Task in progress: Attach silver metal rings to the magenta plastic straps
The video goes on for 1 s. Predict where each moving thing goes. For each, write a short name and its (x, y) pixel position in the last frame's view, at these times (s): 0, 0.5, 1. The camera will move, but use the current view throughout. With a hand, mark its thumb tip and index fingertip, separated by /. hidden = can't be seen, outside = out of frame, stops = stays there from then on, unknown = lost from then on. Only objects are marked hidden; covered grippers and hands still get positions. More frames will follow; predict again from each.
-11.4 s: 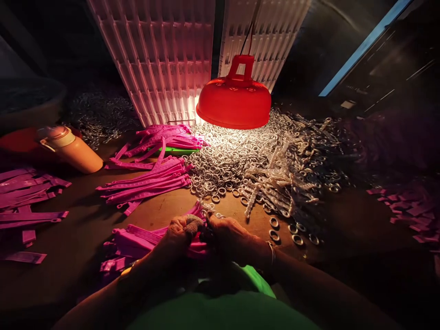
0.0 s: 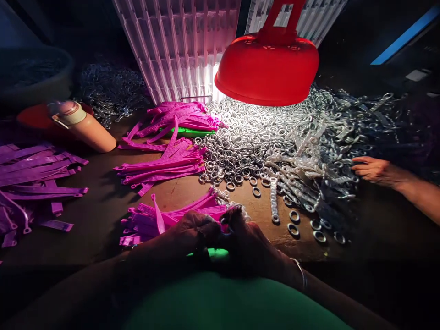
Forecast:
magenta plastic strap: (221, 226) (220, 235) (221, 241)
left hand: (224, 224)/(212, 242) (221, 228)/(213, 247) (231, 253)/(224, 272)
right hand: (221, 241)/(219, 225) (231, 254)/(221, 239) (222, 266)/(218, 245)

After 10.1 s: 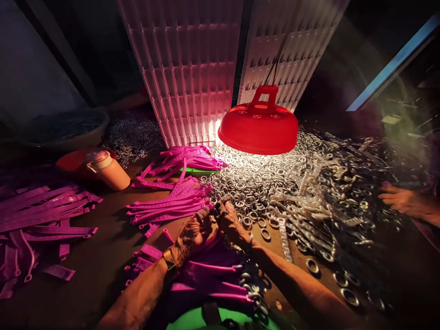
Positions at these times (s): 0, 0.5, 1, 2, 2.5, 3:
magenta plastic strap: (210, 238) (210, 239) (210, 241) (213, 257) (216, 268) (232, 283)
silver metal ring: hidden (217, 209) (216, 204) (225, 220) (232, 239) hidden

